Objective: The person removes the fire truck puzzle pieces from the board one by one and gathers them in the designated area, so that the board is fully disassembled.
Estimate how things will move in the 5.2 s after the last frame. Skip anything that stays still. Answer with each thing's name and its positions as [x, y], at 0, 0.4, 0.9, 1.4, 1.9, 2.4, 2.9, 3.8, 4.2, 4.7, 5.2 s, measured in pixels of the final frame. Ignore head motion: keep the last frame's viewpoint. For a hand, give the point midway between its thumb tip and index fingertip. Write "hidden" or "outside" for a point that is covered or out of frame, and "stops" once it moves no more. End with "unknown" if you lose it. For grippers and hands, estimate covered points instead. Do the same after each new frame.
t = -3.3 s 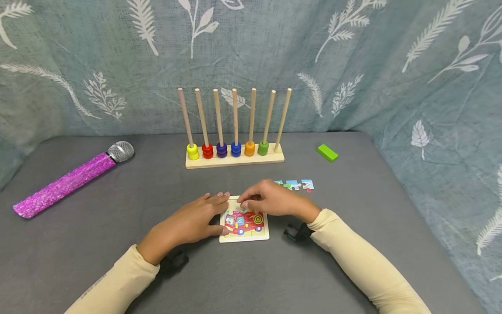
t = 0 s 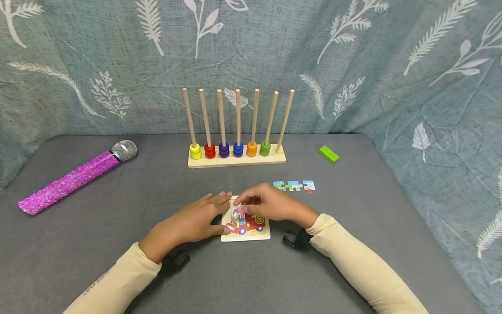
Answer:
puzzle piece with truck windshield: [238, 214] [252, 206] [267, 198] [281, 200] [282, 203] stops
right hand: [231, 205] [242, 198] [259, 193] [272, 195] [274, 198] [274, 199] [274, 193] [251, 206] [242, 207] stops

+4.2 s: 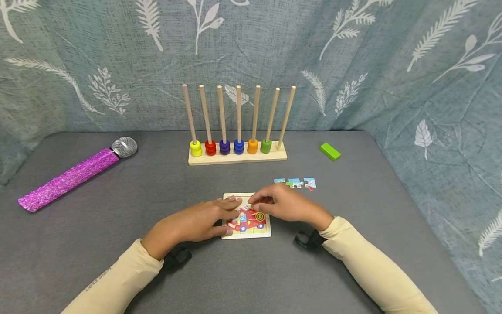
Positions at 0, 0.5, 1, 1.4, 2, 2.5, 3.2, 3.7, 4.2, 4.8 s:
puzzle piece with blue truck window: [246, 215] [246, 215] [246, 215] [246, 215] [247, 215] [246, 216] [249, 215] [259, 212] [273, 206] [292, 200]
right hand: [242, 205] [238, 202] [239, 203] [238, 203] [238, 204] [235, 204] [239, 205] [249, 200] [263, 195] [281, 189]

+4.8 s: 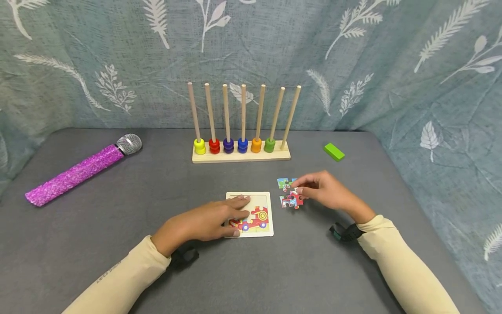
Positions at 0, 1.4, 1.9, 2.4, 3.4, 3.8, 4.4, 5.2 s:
right hand: [284, 189] [290, 190] [289, 187] [280, 188] [256, 201] [251, 202] stops

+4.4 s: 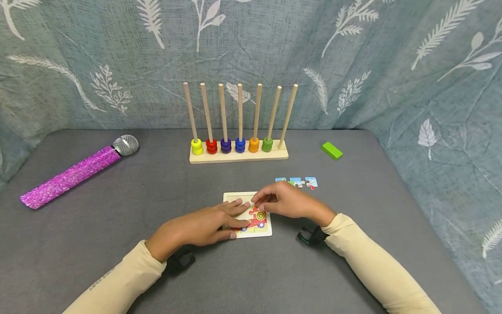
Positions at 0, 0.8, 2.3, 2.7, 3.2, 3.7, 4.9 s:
puzzle piece with yellow hose reel: [261, 215] [260, 214] [262, 210] [275, 202] [288, 197] [302, 199] [313, 197]
right hand: [246, 204] [247, 206] [251, 203] [263, 196] [274, 192] [287, 191] [300, 192]

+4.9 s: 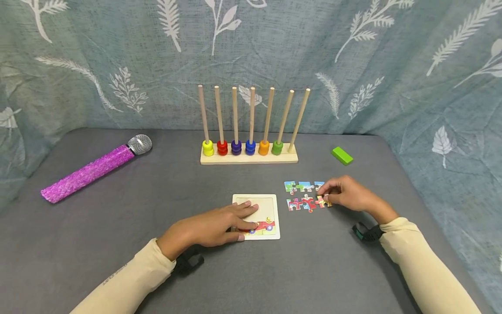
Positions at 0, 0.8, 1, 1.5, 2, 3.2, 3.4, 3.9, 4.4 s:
left hand: [241, 229] [241, 225] [236, 221] [230, 216] [230, 218] unknown
right hand: [310, 196] [293, 190] [283, 194] [267, 203] [250, 214] [237, 215] stops

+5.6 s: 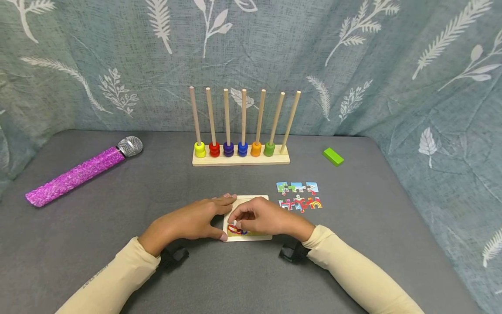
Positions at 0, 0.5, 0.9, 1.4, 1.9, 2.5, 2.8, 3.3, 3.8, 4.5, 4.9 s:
puzzle piece with truck front bumper: [234, 229] [234, 230] [237, 226] [253, 216] [267, 213] [279, 212] [282, 219] [288, 223] stops
right hand: [225, 223] [224, 221] [227, 215] [242, 208] [256, 205] [268, 204] [270, 210] [275, 214] stops

